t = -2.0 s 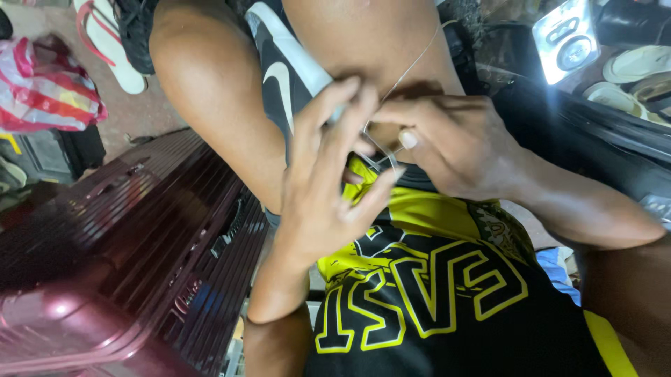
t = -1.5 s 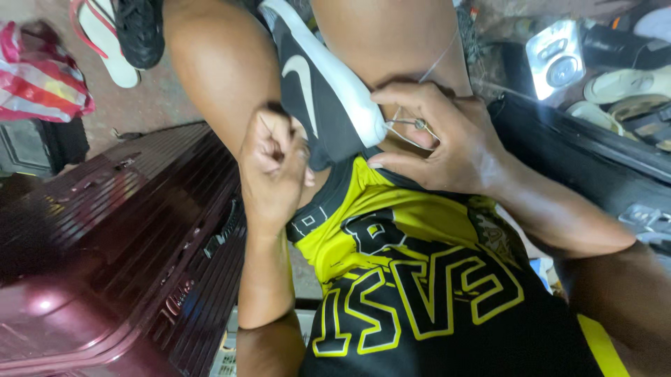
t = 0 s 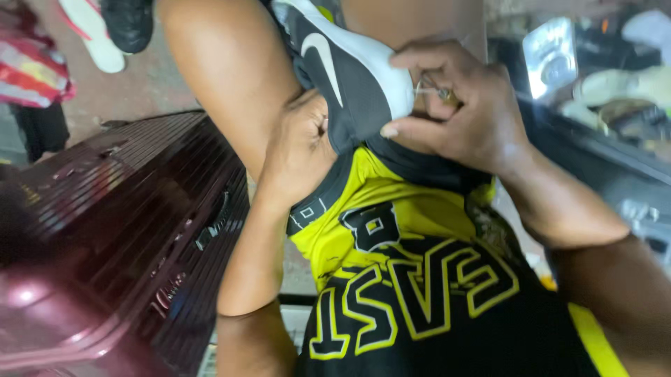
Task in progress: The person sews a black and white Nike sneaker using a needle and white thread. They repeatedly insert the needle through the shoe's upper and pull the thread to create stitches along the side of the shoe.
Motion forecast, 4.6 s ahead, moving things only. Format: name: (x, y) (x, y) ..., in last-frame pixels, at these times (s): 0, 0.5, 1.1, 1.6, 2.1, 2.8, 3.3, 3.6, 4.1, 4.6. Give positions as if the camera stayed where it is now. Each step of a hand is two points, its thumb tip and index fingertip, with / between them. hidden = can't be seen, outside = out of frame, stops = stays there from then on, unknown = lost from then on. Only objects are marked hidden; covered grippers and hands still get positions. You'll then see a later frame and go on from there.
black and white Nike sneaker: (341, 75) (354, 68) (358, 56) (348, 55) (361, 55) (336, 32) (332, 34) (340, 38) (333, 44) (314, 46)
sewing needle with yellow handle: (443, 94) (474, 102) (563, 16) (458, 30) outside (415, 108) (397, 100) (411, 99) (407, 102) (382, 100)
white thread: (423, 84) (416, 89) (454, 76) (458, 13) (430, 90) (418, 55) stops
left hand: (357, 117)/(349, 111) (356, 113)/(356, 110) (357, 113)/(356, 109) (346, 123)/(342, 130) (343, 110)/(346, 94) (346, 112)/(339, 80) (344, 109)/(337, 77) (371, 118)/(351, 84) (371, 126)/(346, 91) (357, 127)/(331, 93)
right hand: (381, 136)/(396, 63) (437, 144)/(439, 43) (522, 39)/(513, 64) (432, 50)/(450, 78) (509, 13)/(497, 57) (441, 119)/(419, 98) (425, 110)/(397, 91) (441, 103)/(414, 90) (424, 105)/(402, 93) (386, 100)/(394, 96)

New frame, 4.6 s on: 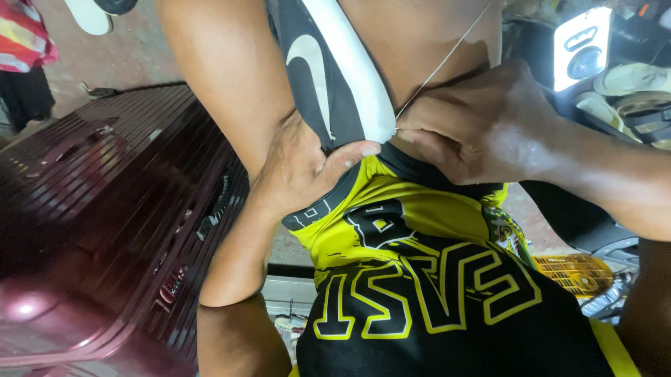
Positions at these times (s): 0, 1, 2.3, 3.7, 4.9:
black and white Nike sneaker: (333, 71) (343, 92) (345, 95) (331, 78) (332, 79)
sewing needle with yellow handle: (404, 130) (437, 137) (423, 140) (407, 139) hidden
left hand: (373, 151)/(347, 111) (379, 157)/(365, 127) (381, 161)/(369, 141) (359, 148)/(351, 112) (373, 142)/(355, 114)
right hand: (408, 129)/(417, 127) (415, 142)/(423, 136) (405, 152)/(440, 133) (437, 147)/(414, 131) (402, 140)/(416, 135)

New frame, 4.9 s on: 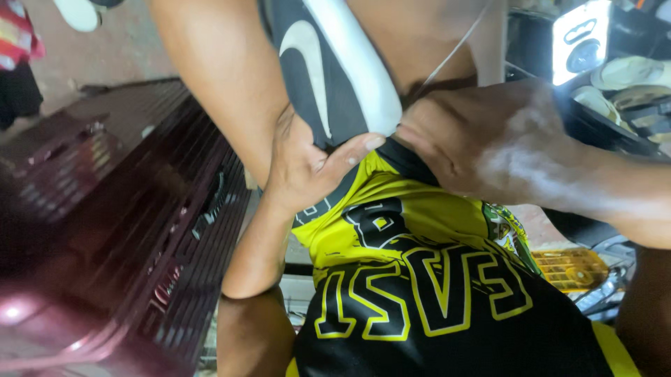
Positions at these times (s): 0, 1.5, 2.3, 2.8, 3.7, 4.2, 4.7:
black and white Nike sneaker: (335, 68) (424, 45) (369, 67) (352, 71) (345, 73) (332, 78) (332, 78)
sewing needle with yellow handle: hidden (568, 76) (519, 105) (509, 109) (492, 115) (522, 123) hidden
white thread: (449, 54) (383, 147) (438, 90) (474, 53) (441, 116) (438, 124) (459, 152)
left hand: (379, 135)/(359, 106) (364, 170)/(344, 144) (348, 132)/(350, 122) (341, 127)/(363, 133) (343, 129)/(355, 140) (406, 189)/(398, 174) (452, 157)/(457, 150)
right hand: (408, 133)/(422, 128) (541, 82)/(538, 74) (474, 98)/(477, 96) (441, 132)/(450, 120) (452, 126)/(508, 114) (488, 145)/(554, 130) (475, 212)/(485, 129)

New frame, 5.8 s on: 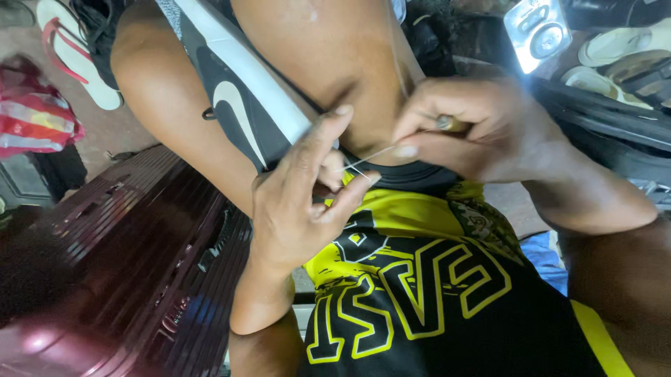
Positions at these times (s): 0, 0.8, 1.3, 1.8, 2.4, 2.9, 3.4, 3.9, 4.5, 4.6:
black and white Nike sneaker: (246, 94) (246, 94) (246, 94) (260, 93) (274, 88) (276, 81) (263, 79) (271, 85) stops
sewing needle with yellow handle: (446, 124) (410, 133) (389, 139) (352, 137) (360, 123) (380, 110) (374, 107) (367, 121) (394, 134) (377, 137)
white thread: (365, 162) (357, 158) (352, 155) (334, 128) (243, 184) (235, 176) (235, 176) (350, 111) (348, 123) (348, 122)
left hand: (368, 172)/(332, 110) (382, 172)/(334, 110) (292, 187)/(269, 172) (242, 167)/(242, 165) (177, 201)/(174, 231) (201, 129)/(137, 102) (122, 128)/(66, 94) (272, 150)/(257, 154) (266, 147)/(246, 164) (270, 146)/(245, 163)

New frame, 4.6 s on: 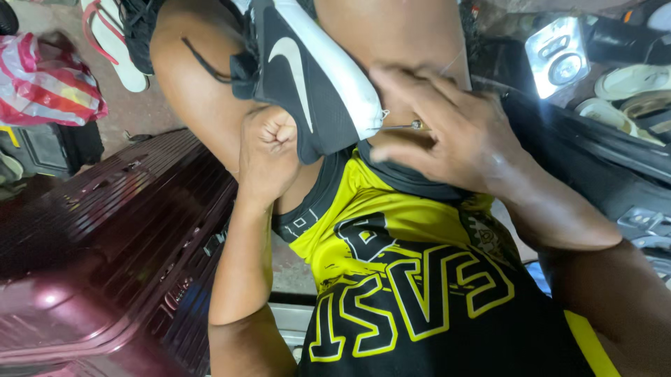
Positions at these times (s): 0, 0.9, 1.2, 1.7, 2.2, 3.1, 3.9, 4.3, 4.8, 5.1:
black and white Nike sneaker: (312, 75) (314, 78) (312, 82) (292, 70) (287, 78) (289, 82) (303, 89) (298, 80) (286, 81) (291, 90)
sewing needle with yellow handle: (415, 126) (426, 47) (491, 2) (495, 77) (349, 152) (350, 139) (419, 126) (372, 121) (360, 115) (387, 118)
white thread: (384, 114) (396, 102) (404, 96) (402, 94) (402, 72) stops
left hand: (306, 130)/(282, 142) (333, 126)/(333, 119) (323, 122)/(329, 109) (305, 131)/(309, 107) (271, 144)/(279, 93) (314, 158)/(310, 127) (356, 163)/(329, 127) (348, 148)/(324, 116) (340, 142)/(323, 123) (325, 150)/(304, 137)
right hand: (383, 152)/(390, 90) (408, 68)/(428, 100) (456, 26)/(459, 74) (535, 50)/(478, 50) (371, 151)/(351, 144) (376, 142)/(351, 128) (397, 130)/(385, 119) (386, 118)/(383, 119) (352, 116)/(359, 111) (372, 127)/(376, 119)

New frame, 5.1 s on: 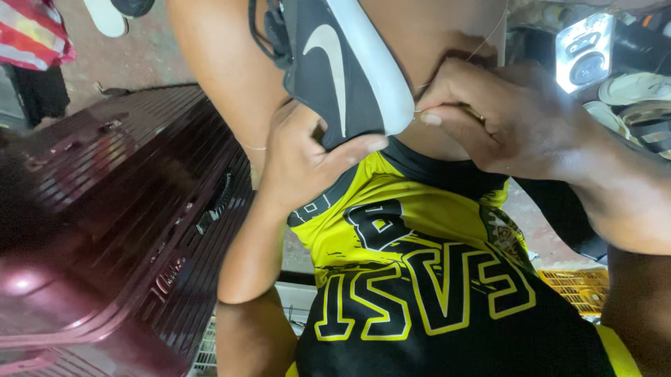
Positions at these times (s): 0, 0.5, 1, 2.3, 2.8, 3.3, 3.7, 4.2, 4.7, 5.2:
black and white Nike sneaker: (344, 65) (381, 65) (371, 63) (367, 53) (367, 58) (361, 49) stops
sewing needle with yellow handle: (446, 111) (508, 94) (508, 99) hidden (469, 98) (463, 114) (458, 129) (451, 148) (532, 146) hidden
white thread: (477, 48) (299, 133) (328, 153) (484, 54) (480, 54) (456, 102) (475, 99) (507, 75) (450, 164) (456, 91)
left hand: (373, 139)/(348, 122) (262, 158)/(239, 146) (268, 149)/(285, 156) (349, 118)/(367, 104) (344, 118)/(343, 121) (341, 151)/(343, 148) (475, 132)/(484, 117) (387, 113)/(374, 72) (458, 170)/(462, 72) (463, 181)/(442, 72)
right hand: (427, 119)/(431, 110) (477, 99)/(471, 90) (460, 108)/(458, 98) (444, 127)/(464, 101) (445, 124)/(512, 103) (516, 103)/(582, 109) (487, 140)/(547, 122) (421, 145)/(433, 129) (482, 169)/(482, 160) (632, 146)/(640, 145)

